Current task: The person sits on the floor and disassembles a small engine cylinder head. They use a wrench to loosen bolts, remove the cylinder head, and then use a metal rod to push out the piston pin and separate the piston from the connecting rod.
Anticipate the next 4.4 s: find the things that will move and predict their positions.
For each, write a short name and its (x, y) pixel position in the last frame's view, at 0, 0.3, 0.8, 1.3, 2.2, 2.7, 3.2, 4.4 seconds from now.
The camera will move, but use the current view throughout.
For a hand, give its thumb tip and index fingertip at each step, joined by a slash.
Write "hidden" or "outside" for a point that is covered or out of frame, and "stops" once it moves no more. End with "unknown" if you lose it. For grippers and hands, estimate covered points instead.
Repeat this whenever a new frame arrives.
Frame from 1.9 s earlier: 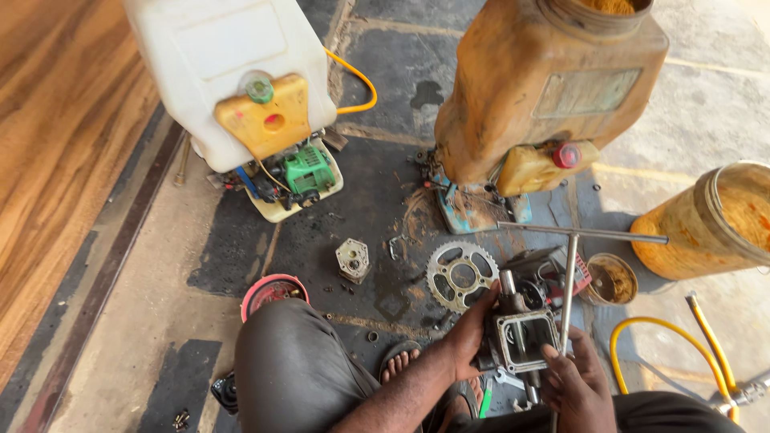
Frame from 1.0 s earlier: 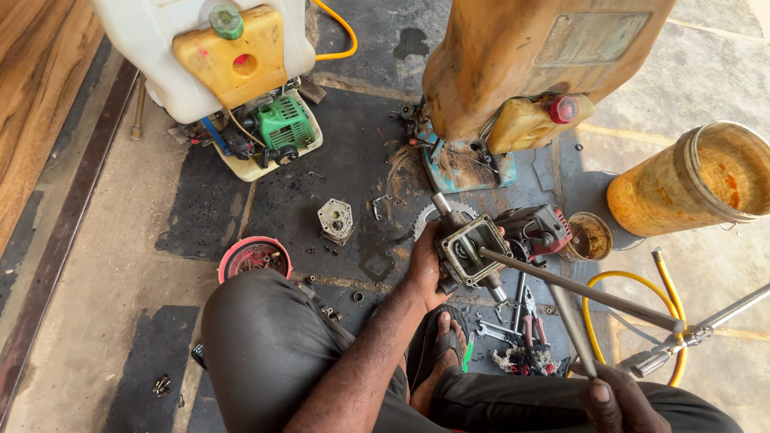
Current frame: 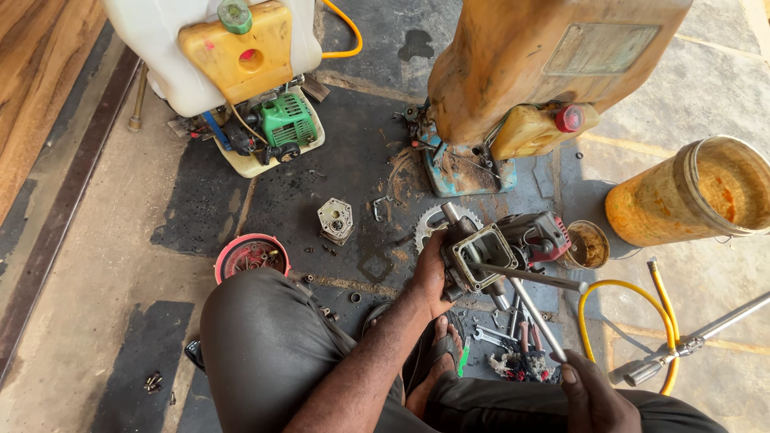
steel T-handle socket wrench: (532, 309) (556, 314) (565, 333) (577, 340) (713, 350) (606, 347) (559, 326) (608, 300)
metal engine housing block: (480, 257) (481, 256) (487, 261) (486, 266) (494, 268) stops
left hand: (443, 228)/(469, 234) (445, 228)/(473, 233) (453, 235)/(478, 241) (455, 238)/(480, 247) (463, 237)/(485, 252) (462, 240)/(486, 252) stops
right hand: (578, 372)/(576, 360) (596, 371)/(592, 359) (600, 382)/(600, 368) (604, 385)/(606, 369) (598, 388)/(595, 370) (629, 395)/(636, 371) (607, 383)/(610, 369) (626, 365)/(607, 359)

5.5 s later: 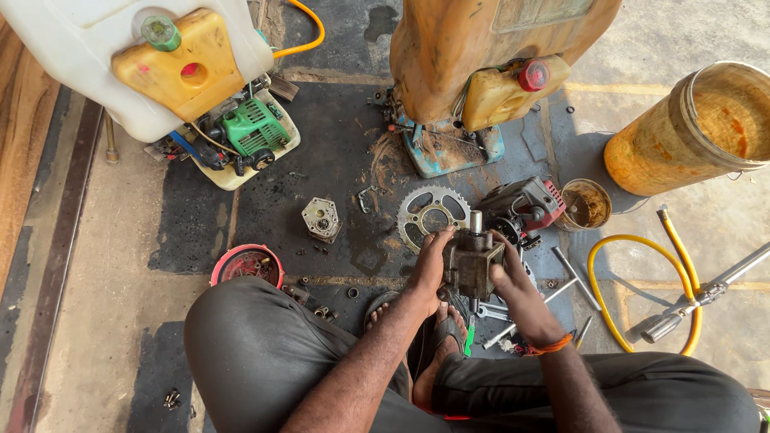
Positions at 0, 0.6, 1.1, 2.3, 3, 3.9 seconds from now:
metal engine housing block: (473, 265) (460, 236) (434, 234) (451, 226) stops
small crankshaft with bearings: hidden (404, 234) (399, 227) (460, 252) (469, 274) (473, 270)
left hand: (447, 231)/(452, 236) (386, 222)/(413, 228) (385, 212)/(399, 217) (448, 243)/(460, 246) (456, 252)/(453, 279) (459, 259)/(459, 264)
right hand: (493, 266)/(493, 236) (494, 221)/(464, 217) (455, 213)/(431, 219) (457, 275)/(458, 236) (489, 288)/(483, 273) (469, 287)/(470, 259)

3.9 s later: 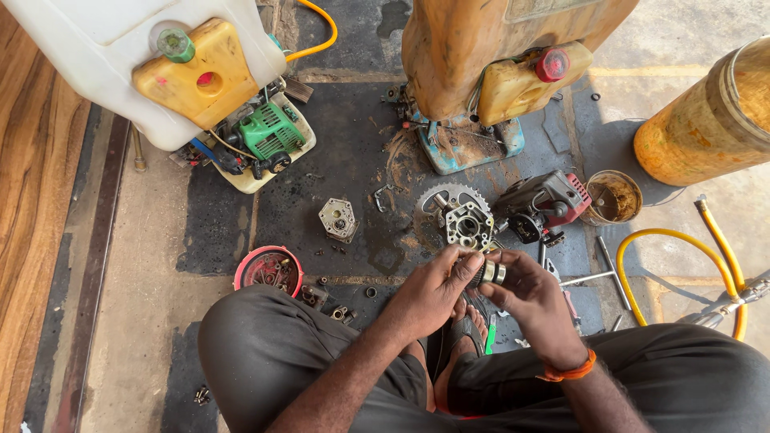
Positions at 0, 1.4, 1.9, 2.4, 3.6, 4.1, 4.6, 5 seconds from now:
small crankshaft with bearings: (490, 273) (500, 292) (502, 298) (514, 307) (513, 303) (484, 266) (439, 275) (344, 244)
left hand: (474, 262)/(475, 267) (493, 309)/(498, 272) (497, 310)/(496, 281) (500, 328)/(508, 290) (504, 322)/(504, 287) (486, 280)/(465, 253) (441, 267)/(441, 268) (350, 229)/(330, 227)
right hand: (486, 291)/(487, 260) (523, 290)/(478, 266) (524, 294)/(480, 268) (534, 303)/(489, 280) (534, 299)/(491, 276) (489, 286)/(484, 250) (453, 299)/(458, 262) (453, 301)/(454, 278)

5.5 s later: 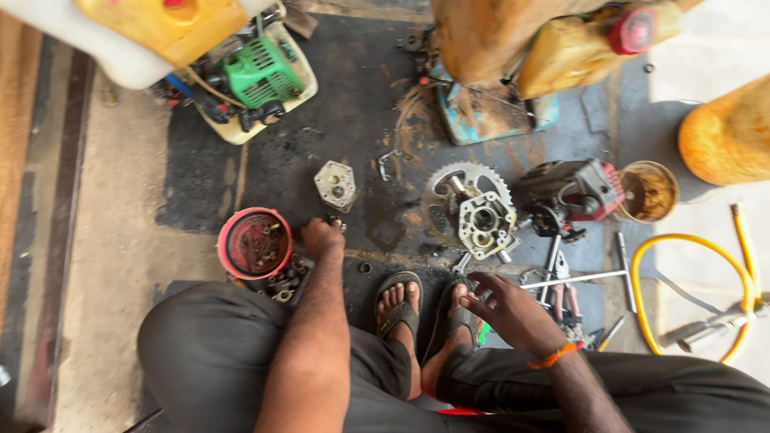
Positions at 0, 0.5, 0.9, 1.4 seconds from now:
left hand: (342, 215)/(327, 220) (380, 189)/(335, 186) (513, 265)/(480, 177) (494, 258)/(475, 181)
right hand: (463, 300)/(471, 278) (500, 280)/(513, 271) (492, 276)/(504, 271) (497, 272)/(505, 275)

